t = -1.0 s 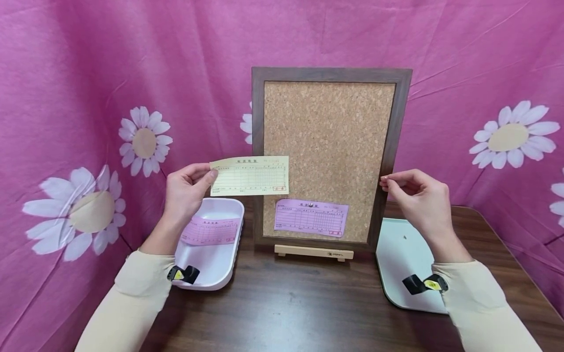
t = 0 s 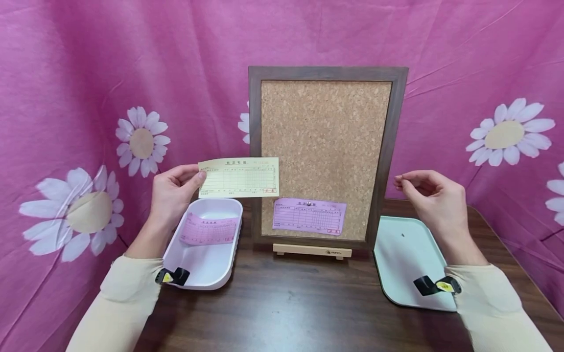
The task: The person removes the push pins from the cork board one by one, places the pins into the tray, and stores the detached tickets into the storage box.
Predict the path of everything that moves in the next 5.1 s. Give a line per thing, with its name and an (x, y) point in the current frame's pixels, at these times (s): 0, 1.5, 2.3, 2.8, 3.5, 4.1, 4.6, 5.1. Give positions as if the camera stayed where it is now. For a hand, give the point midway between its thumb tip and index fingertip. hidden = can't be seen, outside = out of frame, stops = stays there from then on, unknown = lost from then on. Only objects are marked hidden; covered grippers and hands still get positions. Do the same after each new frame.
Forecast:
yellow paper ticket: (239, 178) (215, 200) (202, 210) (197, 218) (200, 230) (206, 240) stops
small metal push pin: (396, 180) (410, 208) (407, 222) (403, 231) (403, 239) (404, 243) stops
left hand: (207, 171) (182, 189) (170, 201) (167, 208) (176, 221) (184, 228) (183, 218) (184, 212)
right hand: (410, 179) (423, 209) (420, 226) (416, 235) (415, 243) (415, 244) (419, 236) (427, 229)

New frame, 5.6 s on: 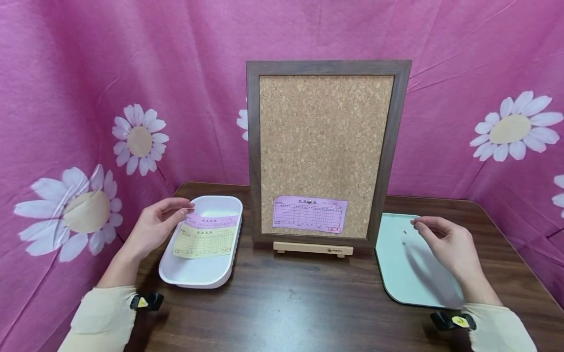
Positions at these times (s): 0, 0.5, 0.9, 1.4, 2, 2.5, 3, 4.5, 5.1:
left hand: (191, 208) (203, 208) (216, 207) (230, 205) (241, 203) (247, 201) (257, 200) (276, 203) (280, 203)
right hand: (427, 224) (419, 219) (412, 213) (403, 210) (389, 207) (376, 207) (365, 208) (333, 206) (325, 205)

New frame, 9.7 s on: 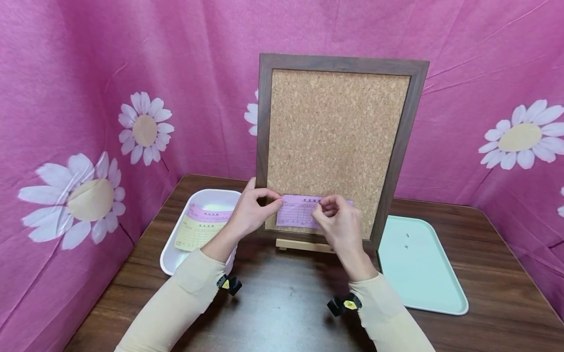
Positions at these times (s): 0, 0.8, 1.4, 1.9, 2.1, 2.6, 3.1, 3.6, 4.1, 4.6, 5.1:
pink paper ticket: (310, 213) (305, 208) (294, 203) (285, 200) (283, 199) (276, 198) (260, 203) (249, 205) (235, 205) (222, 209) (202, 217)
small metal push pin: (319, 203) (334, 208) (343, 210) (353, 210) (359, 210) (371, 213) (386, 215) (400, 218) (406, 220) (415, 229) (421, 236)
left hand: (287, 202) (276, 199) (264, 194) (255, 190) (252, 189) (246, 188) (233, 188) (222, 188) (207, 190) (190, 196) (173, 206)
right hand: (328, 209) (342, 212) (354, 211) (366, 211) (370, 213) (384, 215) (400, 216) (415, 220) (423, 222) (432, 230) (437, 239)

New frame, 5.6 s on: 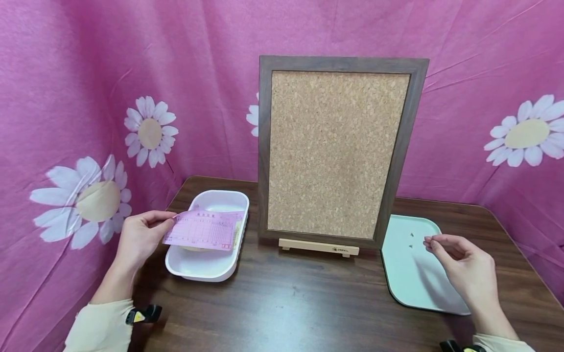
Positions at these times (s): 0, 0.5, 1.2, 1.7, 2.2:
pink paper ticket: (201, 230) (204, 238) (204, 242) stops
small metal push pin: (426, 242) (422, 249) (420, 256) stops
left hand: (175, 220) (181, 227) (181, 229) (187, 228) (186, 227)
right hand: (441, 243) (436, 251) (433, 258) stops

